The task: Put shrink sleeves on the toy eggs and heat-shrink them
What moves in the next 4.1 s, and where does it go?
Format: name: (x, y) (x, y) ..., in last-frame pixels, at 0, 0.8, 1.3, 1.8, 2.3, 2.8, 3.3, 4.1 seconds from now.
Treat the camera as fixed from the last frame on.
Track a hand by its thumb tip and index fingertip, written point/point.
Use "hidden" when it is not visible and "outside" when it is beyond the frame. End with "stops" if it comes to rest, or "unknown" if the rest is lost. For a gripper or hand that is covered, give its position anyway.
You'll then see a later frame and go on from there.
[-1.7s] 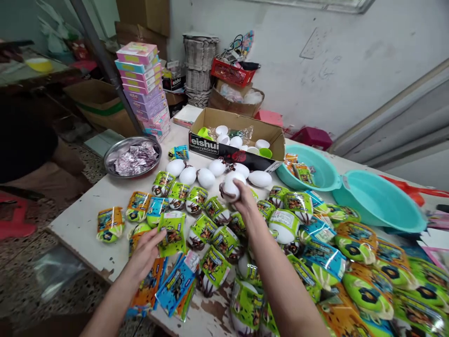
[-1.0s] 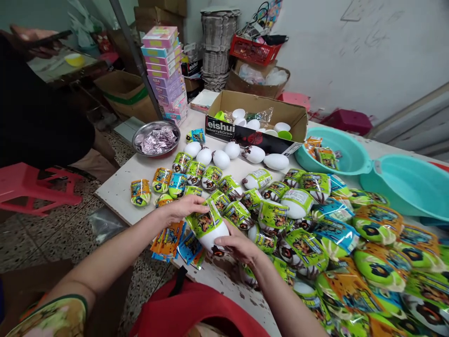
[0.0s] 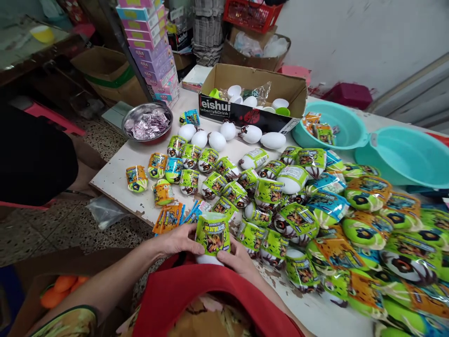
white toy egg with brown claw print: (210, 249) (214, 236) (226, 209) (236, 149) stops
green printed shrink sleeve: (212, 234) (214, 236) (227, 206) (237, 147) stops
blue printed shrink sleeve: (195, 213) (195, 213) (195, 213) (195, 213) (196, 219) (174, 218) (167, 220) hidden
orange printed shrink sleeve: hidden hidden hidden hidden hidden (195, 221) (185, 215) (165, 218)
left hand: (206, 253)/(214, 234) (211, 255)/(218, 232) (228, 211)/(226, 194) (246, 152)/(238, 143) (191, 215)/(189, 216) (174, 213)/(170, 210) (180, 214)/(179, 216) (190, 212)/(189, 215)
right hand: (219, 254)/(213, 235) (220, 251)/(216, 229) (234, 215)/(231, 203) (317, 189)/(315, 184) (211, 241)/(209, 236) (198, 242)/(198, 233) (201, 245)/(199, 233) (205, 249)/(199, 231)

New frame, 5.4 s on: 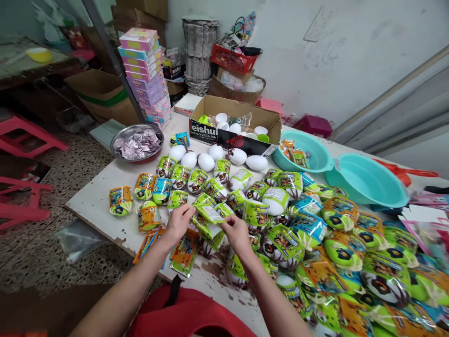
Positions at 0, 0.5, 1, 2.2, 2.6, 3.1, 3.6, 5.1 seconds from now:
white toy egg with brown claw print: (257, 162) (257, 162) (252, 161) (206, 264) (205, 263) (210, 277) (212, 290) (214, 264)
green printed shrink sleeve: (209, 219) (212, 203) (196, 209) (199, 244) (199, 245) (208, 253) (211, 277) (214, 264)
left hand: (195, 210)/(194, 218) (210, 191)/(207, 190) (187, 206)/(183, 201) (208, 235)/(210, 242) (210, 232)/(211, 241) (202, 251)/(206, 240) (205, 298)/(215, 278) (212, 275)/(218, 261)
right hand: (220, 222)/(221, 225) (244, 187)/(244, 189) (254, 167)/(257, 155) (220, 282)/(209, 236) (213, 290)/(211, 234) (219, 293)/(214, 254) (217, 304)/(213, 275) (218, 286)/(214, 262)

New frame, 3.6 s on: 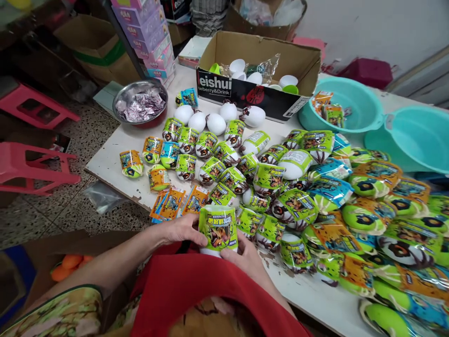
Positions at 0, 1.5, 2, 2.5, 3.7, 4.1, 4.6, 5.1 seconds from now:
white toy egg with brown claw print: (217, 239) (221, 219) (281, 120) (277, 132) stops
white toy egg with brown claw print: (253, 116) (253, 116) (253, 116) (253, 116) (253, 116) (253, 116) (253, 116) (243, 154)
green printed shrink sleeve: (217, 229) (220, 220) (285, 115) (278, 129) stops
green printed shrink sleeve: hidden hidden hidden (196, 209) (189, 209) (191, 198) (195, 163) (181, 170)
orange printed shrink sleeve: (196, 200) (196, 200) (196, 200) (185, 201) (167, 198) stops
left hand: (209, 244)/(220, 229) (217, 226)/(224, 216) (194, 187)/(192, 191) (179, 200)/(178, 202) (183, 201)/(178, 208) (182, 187)/(179, 197) (191, 159)/(186, 156) (171, 166)/(167, 163)
right hand: (221, 249)/(219, 227) (223, 236)/(221, 217) (279, 113)/(276, 123) (271, 129)/(290, 122) (189, 207)/(192, 212) (196, 191)/(200, 198) (245, 122)/(252, 120) unknown

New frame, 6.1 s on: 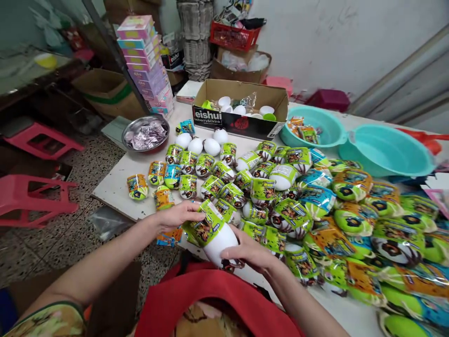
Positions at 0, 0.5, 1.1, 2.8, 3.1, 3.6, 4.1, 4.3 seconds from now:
white toy egg with brown claw print: (221, 244) (217, 244) (220, 236) (265, 155) stops
green printed shrink sleeve: (205, 223) (214, 225) (219, 238) (265, 151) stops
blue printed shrink sleeve: (199, 208) (199, 208) (199, 208) (193, 217) (180, 221) (178, 226) (175, 222) (176, 219)
orange printed shrink sleeve: (173, 216) (173, 216) (173, 216) (173, 216) (193, 216) (194, 225) (187, 219) (187, 219)
left hand: (208, 217)/(214, 219) (211, 232)/(215, 221) (216, 252)/(222, 232) (190, 213)/(190, 214) (184, 214)/(186, 213) (179, 220)/(182, 218) (176, 219)/(174, 214) (177, 219)/(174, 214)
right hand: (224, 254)/(214, 226) (225, 252)/(217, 227) (226, 254)/(220, 228) (263, 152)/(281, 147) (217, 198)/(220, 193) (188, 226)/(194, 229) (189, 236)/(191, 233) (199, 238)/(201, 236)

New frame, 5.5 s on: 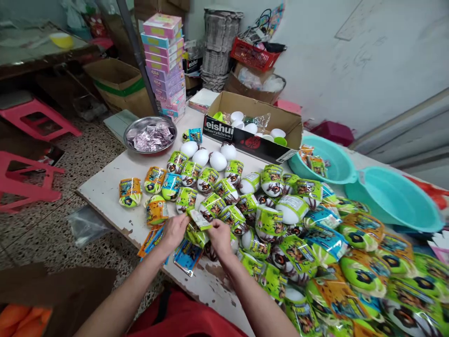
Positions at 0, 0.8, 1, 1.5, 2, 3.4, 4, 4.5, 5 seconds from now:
white toy egg with brown claw print: (217, 161) (215, 158) (220, 152) (216, 216) (205, 246) (214, 251) (222, 160) (217, 165) (217, 165)
green printed shrink sleeve: (197, 228) (178, 198) (177, 199) (190, 210) (198, 232) (215, 247) (221, 157) (216, 163) (216, 163)
blue printed shrink sleeve: (153, 241) (153, 241) (153, 241) (153, 241) (153, 241) (153, 241) (153, 241) (146, 250) (153, 244)
left hand: (191, 217)/(185, 227) (172, 191)/(167, 192) (170, 192)/(169, 193) (190, 200)/(191, 199) (208, 220)/(203, 227) (190, 254)/(191, 245) (182, 237)/(185, 237) (170, 234)/(166, 231) (175, 237)/(174, 240)
right hand: (200, 221)/(207, 230) (213, 163)/(220, 154) (214, 157)/(225, 150) (239, 205)/(221, 204) (211, 254)/(205, 223) (218, 260)/(216, 244) (216, 163)/(225, 163) (214, 215)/(217, 206) (188, 272)/(189, 252)

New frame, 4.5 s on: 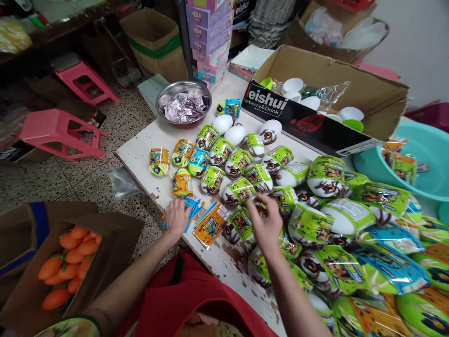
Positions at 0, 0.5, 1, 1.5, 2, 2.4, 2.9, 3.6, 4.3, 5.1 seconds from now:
white toy egg with brown claw print: (270, 131) (270, 131) (270, 131) (270, 131) (270, 131) (268, 124) (280, 123) (228, 226) (225, 258) (228, 253)
green printed shrink sleeve: hidden hidden (210, 222) (206, 223) (216, 210) (209, 176) (203, 181) (222, 215) (228, 243) (232, 260)
orange printed shrink sleeve: (210, 225) (205, 221) (182, 210) stops
left hand: (193, 208)/(189, 205) (197, 212)/(196, 214) (203, 213)/(198, 212) (200, 214)/(196, 221) (207, 201)/(201, 210) (202, 173)/(197, 172) (199, 174)/(193, 173) (233, 210)/(234, 213) (225, 264)/(233, 244) (222, 284)/(232, 250)
right hand: (246, 202)/(250, 194) (207, 246)/(209, 229) (211, 250)/(209, 230) (206, 231)/(206, 227) (225, 210)/(230, 220) (275, 125)/(283, 125) (277, 117)/(281, 121) (237, 245)/(230, 207) (234, 288)/(234, 232) (232, 285)/(232, 246)

